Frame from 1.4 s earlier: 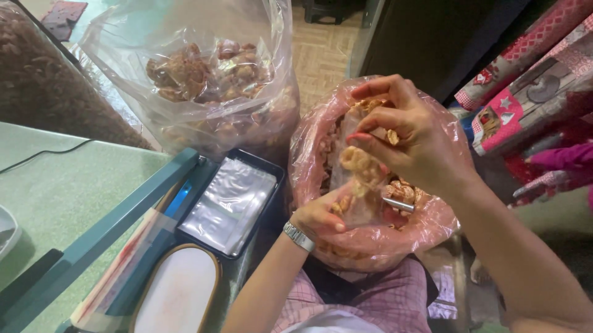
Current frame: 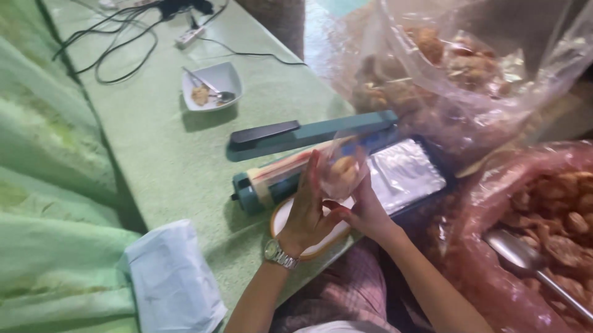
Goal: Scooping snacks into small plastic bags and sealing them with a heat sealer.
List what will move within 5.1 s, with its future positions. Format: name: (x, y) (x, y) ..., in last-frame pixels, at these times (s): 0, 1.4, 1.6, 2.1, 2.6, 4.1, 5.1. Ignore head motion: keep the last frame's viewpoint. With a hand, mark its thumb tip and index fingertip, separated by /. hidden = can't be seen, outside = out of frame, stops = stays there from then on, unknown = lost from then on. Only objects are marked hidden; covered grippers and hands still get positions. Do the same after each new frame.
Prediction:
small clear snack bag: (342, 169) (304, 184) (295, 184) (310, 188) (309, 180) (320, 187) (310, 191)
left hand: (348, 214)/(312, 154) (324, 206)/(293, 173) (313, 198)/(287, 176) (339, 220)/(295, 172) (316, 208)/(299, 156) (345, 217)/(315, 166) (341, 215)/(297, 164)
right hand: (331, 214)/(363, 152) (328, 173)/(305, 181) (326, 190)/(306, 187) (340, 215)/(329, 176) (321, 185)/(322, 165) (335, 175)/(333, 177) (382, 153)/(341, 131)

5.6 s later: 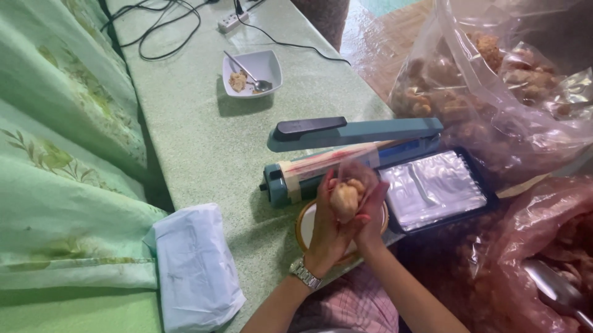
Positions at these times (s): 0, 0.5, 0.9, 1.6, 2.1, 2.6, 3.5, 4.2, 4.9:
small clear snack bag: (347, 194) (337, 184) (316, 185) (321, 189) (325, 190) (328, 195) (328, 188) (338, 208) (325, 196)
left hand: (368, 214)/(325, 169) (335, 191)/(333, 159) (323, 188)/(311, 167) (335, 205)/(321, 173) (342, 231)/(307, 165) (350, 221)/(302, 157) (320, 183)/(318, 159) (321, 191)/(310, 197) (296, 166)/(288, 165)
right hand: (389, 182)/(355, 162) (366, 203)/(350, 172) (345, 194)/(330, 170) (323, 236)/(335, 183) (329, 239)/(345, 177) (330, 223)/(338, 165) (345, 188)/(345, 161) (376, 192)/(375, 193) (332, 160)/(330, 162)

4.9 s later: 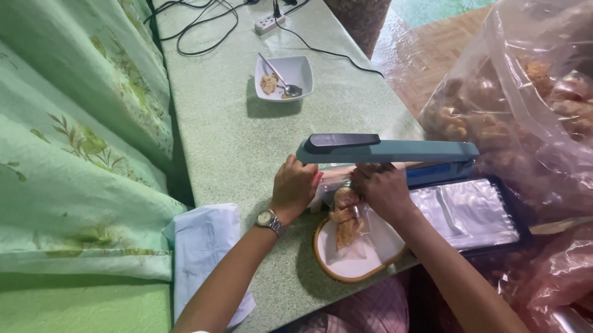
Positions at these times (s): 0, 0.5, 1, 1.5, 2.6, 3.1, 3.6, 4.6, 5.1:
small clear snack bag: (347, 213) (345, 210) (345, 213) (349, 224) (355, 222) (349, 210) (349, 210) (344, 206) (344, 206)
teal heat sealer: (385, 166) (385, 166) (385, 166) (380, 177) (385, 174) stops
left hand: (319, 177)/(311, 175) (328, 170)/(319, 165) (325, 172)/(335, 159) (325, 169)/(327, 167) (316, 166)/(323, 173) (322, 161)/(332, 154) (321, 151)/(319, 152) (326, 137)/(316, 146) (326, 136)/(316, 145)
right hand: (357, 176)/(355, 178) (366, 174)/(362, 175) (376, 103)/(376, 104) (310, 129)/(313, 108) (302, 139)/(309, 117) (302, 128)/(311, 107) (307, 123)/(300, 111) (349, 203)/(349, 178) (348, 201)/(347, 180)

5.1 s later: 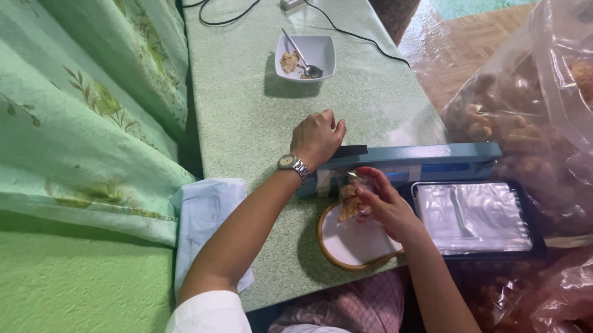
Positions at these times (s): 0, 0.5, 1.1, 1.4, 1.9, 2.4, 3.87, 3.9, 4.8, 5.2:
small clear snack bag: (353, 198) (353, 196) (378, 206) (389, 206) outside outside stops
small clear snack bag: hidden hidden hidden hidden hidden (459, 220) (587, 287) (586, 286) outside outside
left hand: (344, 124)/(332, 132) (366, 109)/(355, 110) (334, 186)/(307, 158) (400, 218)/(403, 191) (447, 228)/(450, 205) (428, 215)/(439, 210) (580, 290)/(566, 284) (582, 290)/(567, 282) (577, 278)/(591, 277) outside
right hand: (359, 193)/(361, 171) (359, 193)/(360, 171) (381, 226)/(388, 198) (409, 245)/(414, 221) (590, 182)/outside (431, 228)/(436, 226) outside outside outside outside

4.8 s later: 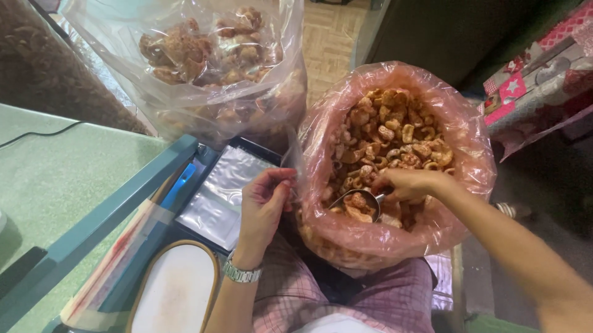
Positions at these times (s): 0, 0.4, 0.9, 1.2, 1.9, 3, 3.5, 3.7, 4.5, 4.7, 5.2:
small clear snack bag: (293, 166) (283, 174) (344, 154) (381, 156) (395, 182) (377, 159) (388, 178) (379, 167) (363, 161) (368, 162) (368, 170)
metal scoop: (361, 203) (369, 185) (396, 170) (422, 161) (429, 161) (370, 187) stops
left hand: (290, 181)/(294, 172) (281, 173)/(280, 169) (347, 164)/(348, 159) (370, 157)/(371, 157) (386, 162)/(387, 161) (378, 138)/(378, 130) (375, 222)/(409, 166) (372, 216)/(392, 175) (371, 223)/(370, 160) (370, 227)/(375, 165) (360, 218)/(364, 163)
right hand: (390, 205)/(378, 200) (402, 190)/(389, 186) (430, 184)/(417, 174) (465, 178)/(449, 159) (482, 160)/(470, 167) (401, 170)/(400, 139) (377, 127)/(389, 124) (388, 122)/(391, 89) (403, 171)/(404, 163) (425, 150)/(420, 138) (406, 131)/(381, 108)

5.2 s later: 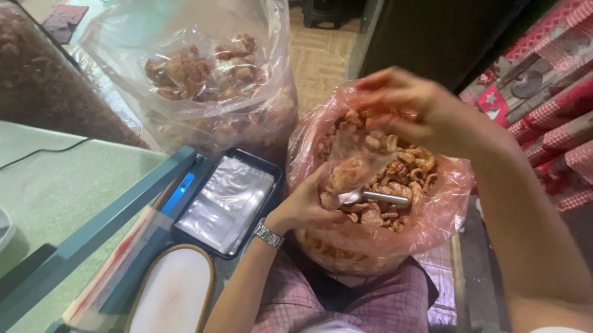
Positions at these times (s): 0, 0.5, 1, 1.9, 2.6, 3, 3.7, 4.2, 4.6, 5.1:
small clear snack bag: (352, 171) (236, 200) (130, 293) (135, 280) (126, 309) (114, 325) (163, 300) (160, 281) (168, 274) (178, 270)
left hand: (346, 216)/(349, 165) (229, 255)/(237, 196) outside/(114, 292) (151, 302)/(96, 291) (87, 313)/(88, 295) (96, 311)/(96, 309) (103, 293)/(96, 300) (97, 271)/(89, 282) (113, 272)/(105, 275) (114, 278)/(117, 260)
right hand: (377, 131)/(355, 112) (244, 251)/(233, 167) (168, 304)/(142, 252) (162, 265)/(149, 276) (138, 273)/(129, 268) (116, 302)/(109, 301) (135, 258)/(142, 257) (132, 240)/(133, 240) (135, 234)/(135, 235) (61, 250)/(68, 251)

